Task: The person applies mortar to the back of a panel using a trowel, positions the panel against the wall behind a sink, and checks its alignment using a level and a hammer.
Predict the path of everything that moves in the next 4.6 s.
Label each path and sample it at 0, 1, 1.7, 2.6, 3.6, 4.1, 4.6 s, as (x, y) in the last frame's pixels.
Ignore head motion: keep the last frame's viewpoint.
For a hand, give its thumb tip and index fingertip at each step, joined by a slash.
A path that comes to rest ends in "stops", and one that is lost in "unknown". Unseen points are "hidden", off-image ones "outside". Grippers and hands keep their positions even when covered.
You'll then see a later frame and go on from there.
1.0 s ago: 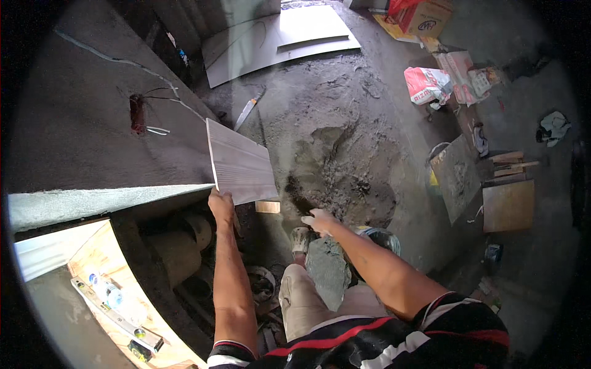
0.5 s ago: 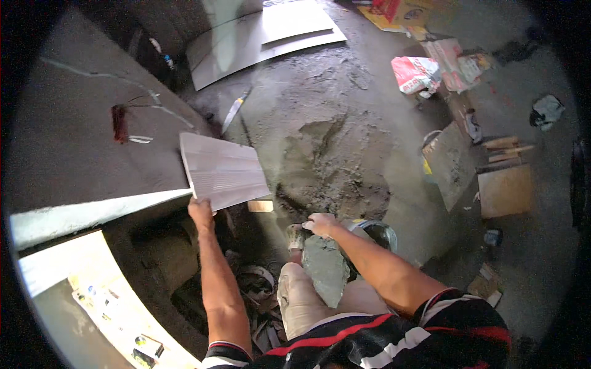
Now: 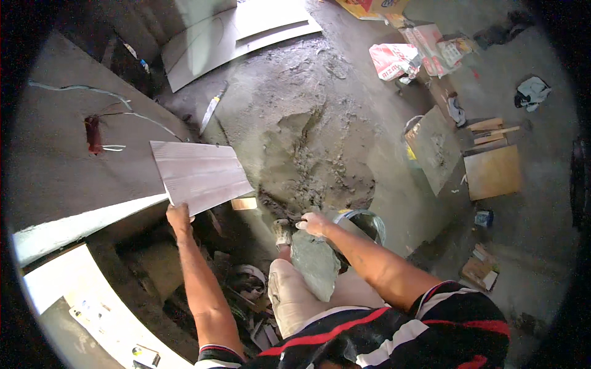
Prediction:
left hand: (184, 203)/(182, 200) (185, 184)/(187, 189) (181, 190)/(179, 191) (181, 192)/(180, 197) (310, 335)/(302, 336) (305, 334)/(294, 326) (290, 334)/(288, 335)
right hand: (296, 226)/(303, 224) (333, 232)/(337, 231) (327, 230)/(330, 228) (333, 227)/(331, 220) (394, 252)/(395, 248) (378, 265)/(377, 261) (374, 289)/(375, 281)

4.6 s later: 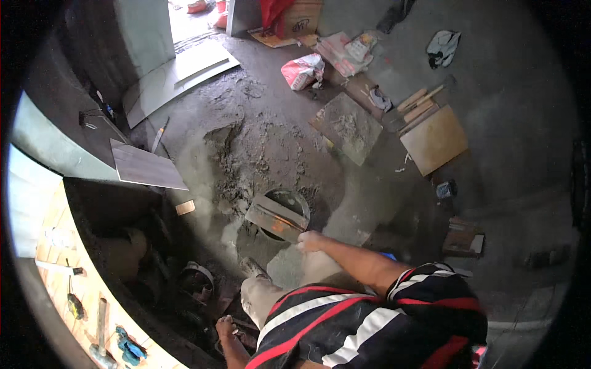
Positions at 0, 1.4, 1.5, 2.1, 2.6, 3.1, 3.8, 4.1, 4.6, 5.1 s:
left hand: (231, 316)/(231, 319) (297, 286)/(296, 287) (300, 294)/(298, 295) (332, 299)/(327, 300) (357, 270)/(351, 274) (355, 269)/(347, 273) (282, 293)/(280, 292) (304, 263)/(299, 266) (321, 225)/(313, 225) (310, 185)/(301, 188)
right hand: (298, 249)/(301, 243) (359, 198)/(360, 196) (358, 197)/(360, 195) (349, 186)/(349, 184) (357, 166)/(359, 164) (337, 160)/(338, 161) (367, 189)/(369, 188) (368, 185)/(368, 185) (395, 179)/(396, 182) (406, 202)/(409, 208)

